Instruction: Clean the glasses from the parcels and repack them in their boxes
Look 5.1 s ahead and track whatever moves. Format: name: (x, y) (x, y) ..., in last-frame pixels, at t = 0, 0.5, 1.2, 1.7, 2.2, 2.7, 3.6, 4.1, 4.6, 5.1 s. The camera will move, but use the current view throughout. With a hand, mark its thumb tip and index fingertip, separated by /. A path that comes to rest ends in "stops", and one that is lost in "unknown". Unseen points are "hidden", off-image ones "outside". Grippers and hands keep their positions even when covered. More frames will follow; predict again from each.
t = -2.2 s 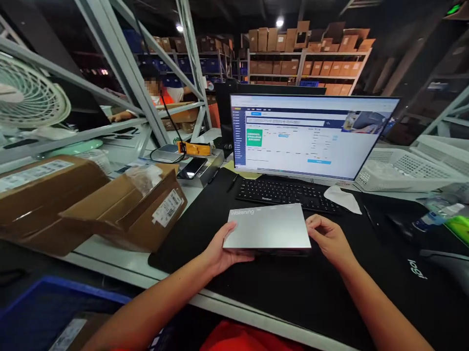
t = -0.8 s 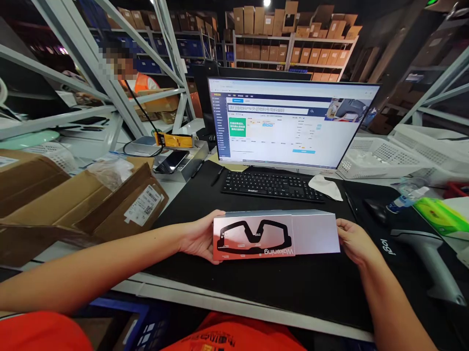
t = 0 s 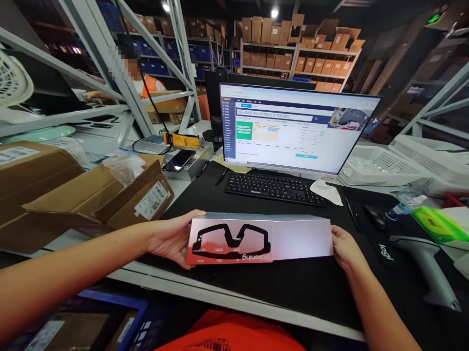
silver printed box sleeve: (230, 240) (207, 219) (197, 211) (196, 203) (192, 199) stops
silver inner box tray: (300, 238) (299, 235) (292, 221) (298, 222) (277, 269) (273, 263) (261, 257) (266, 253) (266, 199) (270, 203)
black glasses case: hidden hidden hidden hidden (282, 217) (281, 213) (279, 215) (293, 210) (316, 208) (260, 221)
left hand: (211, 213)/(217, 242) (190, 199)/(196, 221) (195, 236)/(189, 182) (191, 202)/(201, 165) (250, 281)/(263, 229) (257, 279)/(258, 266) (252, 271)/(251, 266) (251, 263)/(247, 261) (257, 214)/(258, 209) (268, 240)/(260, 212)
right hand: (318, 235)/(325, 235) (321, 234)/(324, 232) (321, 235)/(317, 216) (312, 235)/(330, 196) (303, 296)/(297, 310) (288, 216)/(286, 197) (287, 248)/(274, 222) (302, 221)/(302, 202) (334, 232)/(316, 208) (274, 257)/(269, 227)

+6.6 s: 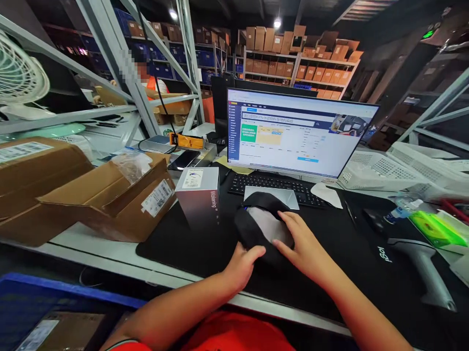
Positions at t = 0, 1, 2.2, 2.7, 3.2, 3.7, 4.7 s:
black glasses case: (264, 229) (269, 244) (276, 242) stops
gray pouch with blue drawstring: (270, 225) (310, 202) (272, 213) (265, 210) (265, 212) (269, 216) (272, 223)
left hand: (266, 247)/(265, 227) (275, 258)/(268, 244) (257, 213)/(266, 216) (245, 208)/(246, 215) (253, 216)/(261, 212) (263, 224)/(272, 221) (270, 236)/(260, 213)
right hand: (276, 240)/(275, 214) (306, 198)/(304, 202) (279, 226)/(267, 222) (311, 234)/(306, 223) (275, 228)/(268, 220) (276, 219)/(275, 221) (297, 229)/(291, 224)

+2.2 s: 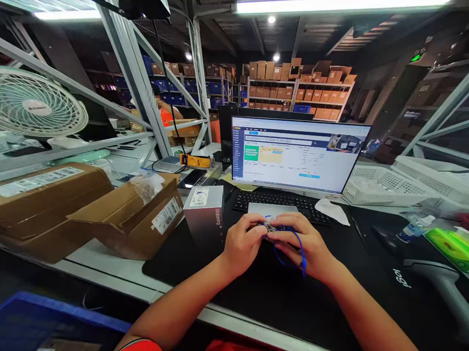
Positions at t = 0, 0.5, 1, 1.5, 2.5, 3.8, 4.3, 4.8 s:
gray pouch with blue drawstring: (273, 230) (266, 227) (265, 229) (270, 233) (272, 240) stops
left hand: (258, 231)/(267, 233) (247, 226)/(248, 233) (255, 234)/(262, 229) (265, 242)/(273, 239) (271, 254)/(261, 231) (262, 240)/(266, 228) stops
right hand: (280, 244)/(267, 239) (310, 252)/(305, 240) (276, 246)/(268, 238) (278, 237)/(276, 239) (298, 247)/(291, 242) (285, 246)/(272, 245) (283, 226)/(286, 246) (274, 244)/(272, 248)

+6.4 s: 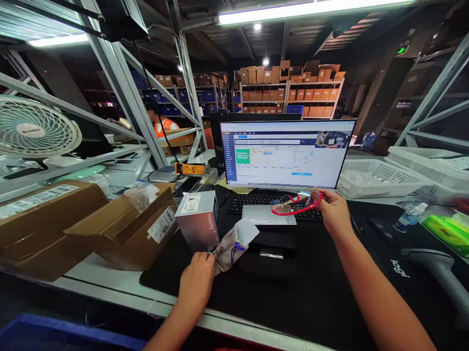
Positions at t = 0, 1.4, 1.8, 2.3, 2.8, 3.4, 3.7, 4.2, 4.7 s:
gray pouch with blue drawstring: (232, 248) (222, 233) stops
red-framed sports glasses: (297, 203) (270, 206) (244, 184) (242, 185) (273, 196) (275, 208) (273, 210) (272, 212) (272, 207)
white protective lens wrap: (299, 199) (270, 215) (298, 200) (286, 213) (278, 213) hidden hidden hidden hidden
left hand: (210, 261)/(213, 264) (271, 208)/(272, 209) (242, 185)/(243, 188) (241, 183)/(245, 187) (259, 192)/(272, 199) (262, 218)/(261, 187) (259, 216)/(263, 190) (258, 215)/(267, 198) (261, 211)/(267, 199)
right hand: (311, 192)/(310, 194) (285, 218)/(274, 214) (308, 204)/(308, 205) (297, 220)/(286, 213) (301, 206)/(295, 201) (305, 203)/(297, 205) (304, 206)/(295, 207) (301, 206)/(292, 204) (312, 199)/(307, 192)

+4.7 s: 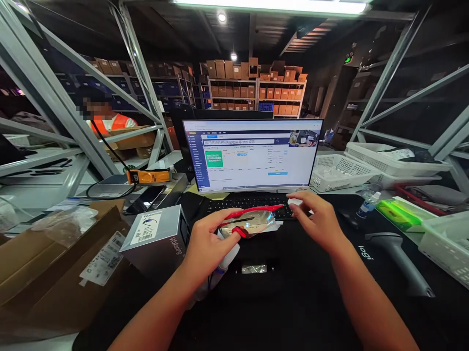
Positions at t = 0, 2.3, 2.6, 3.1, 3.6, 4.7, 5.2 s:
red-framed sports glasses: (251, 220) (231, 215) (241, 218) (252, 217) stops
white wiping tissue: hidden hidden (248, 241) (253, 251) (257, 228) (249, 248) (247, 250)
left hand: (238, 228)/(244, 212) (232, 229)/(221, 209) (248, 232)/(234, 209) (252, 232)/(243, 206) (249, 234)/(246, 208) stops

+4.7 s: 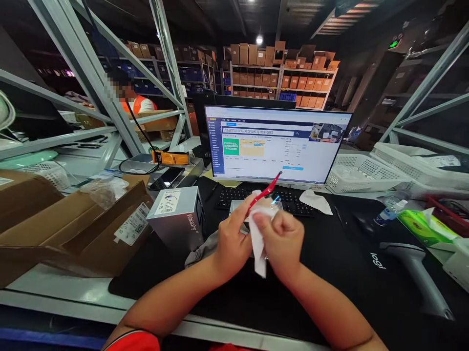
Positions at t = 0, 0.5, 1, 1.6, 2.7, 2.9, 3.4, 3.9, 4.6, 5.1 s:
red-framed sports glasses: (262, 202) (265, 202) (265, 207) (263, 223) (266, 234) (263, 231) (262, 240) (259, 230) (258, 236) (258, 219)
white wiping tissue: (259, 234) (257, 236) (292, 219) (299, 240) (295, 254) (281, 250) (298, 272) (273, 250) (295, 268) (269, 258)
left hand: (259, 223)/(257, 196) (261, 223)/(259, 196) (250, 219)/(264, 191) (253, 223)/(259, 203) (256, 227)/(262, 219) (258, 227)/(261, 219) (249, 232)/(259, 224) (258, 230)/(262, 223) (248, 235)/(258, 222) (258, 232)/(265, 230)
right hand: (262, 211)/(285, 235) (260, 214)/(286, 238) (299, 191)/(322, 212) (285, 229)/(313, 235) (276, 247)/(306, 244) (270, 238)/(297, 243) (279, 261)/(314, 253) (265, 239)/(293, 250) (278, 259)/(318, 259) (264, 244)/(288, 256)

